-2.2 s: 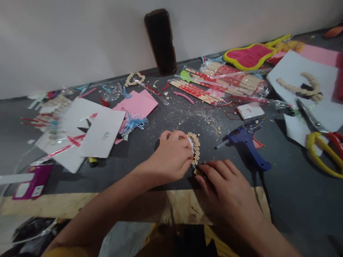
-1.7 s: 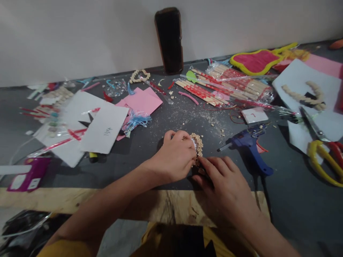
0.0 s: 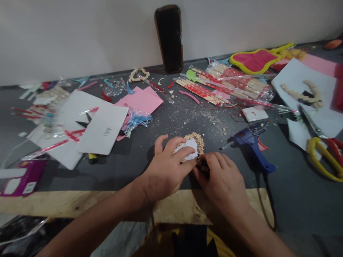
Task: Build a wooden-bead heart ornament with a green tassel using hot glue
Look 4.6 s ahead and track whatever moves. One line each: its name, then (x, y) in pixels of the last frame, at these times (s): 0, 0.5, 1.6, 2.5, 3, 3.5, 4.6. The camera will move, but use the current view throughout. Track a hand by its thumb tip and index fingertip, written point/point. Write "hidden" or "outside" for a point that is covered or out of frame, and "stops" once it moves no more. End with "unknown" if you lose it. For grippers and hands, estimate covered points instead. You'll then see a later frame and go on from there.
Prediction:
green tassel with wooden bead: hidden hidden hidden (200, 170) (200, 169) (206, 180) hidden
left hand: (186, 166)/(195, 163) (193, 167)/(195, 163) (190, 161)/(195, 162) stops
right hand: (197, 164)/(201, 163) (197, 164)/(201, 161) (207, 174)/(204, 172) (204, 174)/(206, 173) (204, 171)/(206, 171) (214, 170)/(212, 167) (202, 166)/(202, 168)

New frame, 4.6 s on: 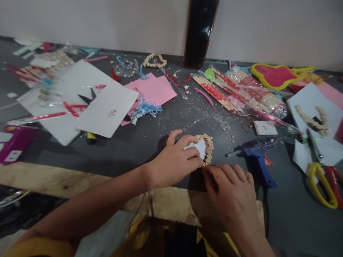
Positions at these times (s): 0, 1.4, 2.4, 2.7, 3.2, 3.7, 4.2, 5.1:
green tassel with wooden bead: hidden hidden (207, 172) (207, 172) (214, 193) (210, 175) (217, 188) (216, 195)
left hand: (196, 163)/(198, 165) (197, 164)/(201, 165) (197, 164)/(202, 166) (197, 165)/(202, 166) (198, 167)/(201, 166) (200, 171)/(202, 166) (211, 170)/(208, 179) (207, 189)/(205, 189)
right hand: (208, 170)/(206, 172) (210, 171)/(208, 173) (210, 174)/(211, 172) (207, 175)/(209, 175) (254, 167)/(267, 154) (208, 178)/(214, 173) (219, 187)/(218, 185) (218, 197)/(212, 198)

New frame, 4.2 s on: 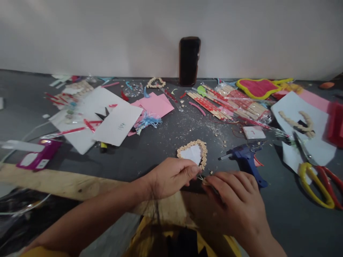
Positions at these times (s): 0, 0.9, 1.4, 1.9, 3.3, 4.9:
green tassel with wooden bead: (204, 182) (204, 188) (200, 189) hidden (203, 200) (202, 198)
blue hot glue gun: (245, 156) (245, 156) (245, 156) (245, 156) (245, 156) (271, 170)
left hand: (199, 166)/(200, 177) (197, 184)/(195, 185) (204, 187)/(201, 173) (206, 188)/(205, 171) (215, 196)/(207, 182) (198, 180)/(196, 184)
right hand: (208, 183)/(207, 181) (206, 191)/(203, 193) (215, 179)/(213, 191) (209, 182)/(212, 195) (215, 189)/(211, 195) (262, 178)/(257, 175)

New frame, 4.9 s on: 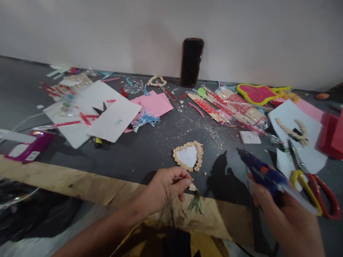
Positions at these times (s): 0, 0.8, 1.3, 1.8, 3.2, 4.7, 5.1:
blue hot glue gun: (265, 176) (244, 191) (233, 199) (248, 169) (238, 164) stops
left hand: (192, 182)/(190, 186) (191, 178)/(190, 181) (191, 178)/(190, 181) (188, 177)/(188, 182) (191, 180)/(193, 183) (179, 178)/(182, 181) (179, 176)/(182, 181)

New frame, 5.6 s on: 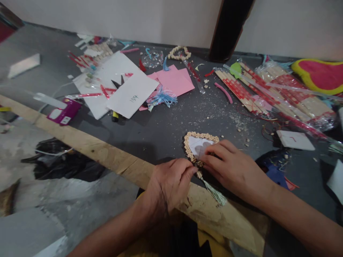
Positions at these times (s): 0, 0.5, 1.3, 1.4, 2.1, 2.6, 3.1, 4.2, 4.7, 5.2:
wooden-bead heart with white paper center: (200, 146) (200, 146) (200, 145) (200, 145) (200, 145) (202, 146) (203, 145) (204, 147) (208, 149) (207, 150)
green tassel with wooden bead: (213, 191) (212, 190) (207, 188) (206, 188) (205, 187) (205, 187) (205, 187) (197, 169) stops
left hand: (194, 168)/(192, 174) (195, 177)/(203, 173) (196, 174)/(197, 166) (195, 174)/(197, 165) (184, 151)/(194, 149) (191, 155)/(194, 157) (194, 158)/(195, 157) (194, 156)/(196, 159) (201, 156)/(196, 158) (201, 157)/(195, 162)
right hand: (206, 164)/(201, 161) (206, 165)/(202, 162) (206, 166)/(201, 162) (206, 166)/(201, 162) (203, 164)/(201, 161) (204, 164)/(200, 160) (204, 165)/(200, 160) (201, 167)/(200, 174) stops

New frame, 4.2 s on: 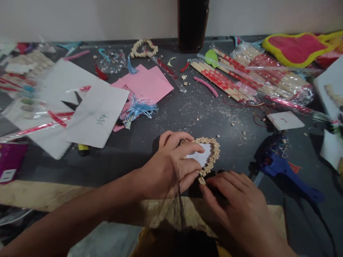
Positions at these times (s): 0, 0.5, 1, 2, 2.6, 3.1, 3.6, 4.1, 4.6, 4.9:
wooden-bead heart with white paper center: (203, 154) (208, 155) (208, 156) (209, 154) (210, 154) (209, 155) (203, 155) stops
green tassel with wooden bead: (203, 182) (201, 182) (201, 182) (199, 181) (199, 182) (205, 193) (205, 193) (201, 181) (203, 181) (203, 184)
left hand: (196, 170)/(198, 172) (204, 167)/(199, 171) (204, 169)/(199, 176) (199, 172)/(199, 174) (205, 170)/(200, 172) (205, 170)/(200, 173) (192, 175)/(199, 169) (194, 173)/(200, 169) (195, 171)/(199, 172) (197, 175)/(203, 175)
right hand: (207, 182)/(208, 187) (205, 183)/(207, 188) (204, 182)/(206, 189) (202, 181)/(205, 190) (200, 185)/(207, 193) (224, 179)/(221, 175) (214, 180)/(218, 176) (205, 182)/(205, 183) (207, 181)/(206, 185) (209, 188)/(212, 182)

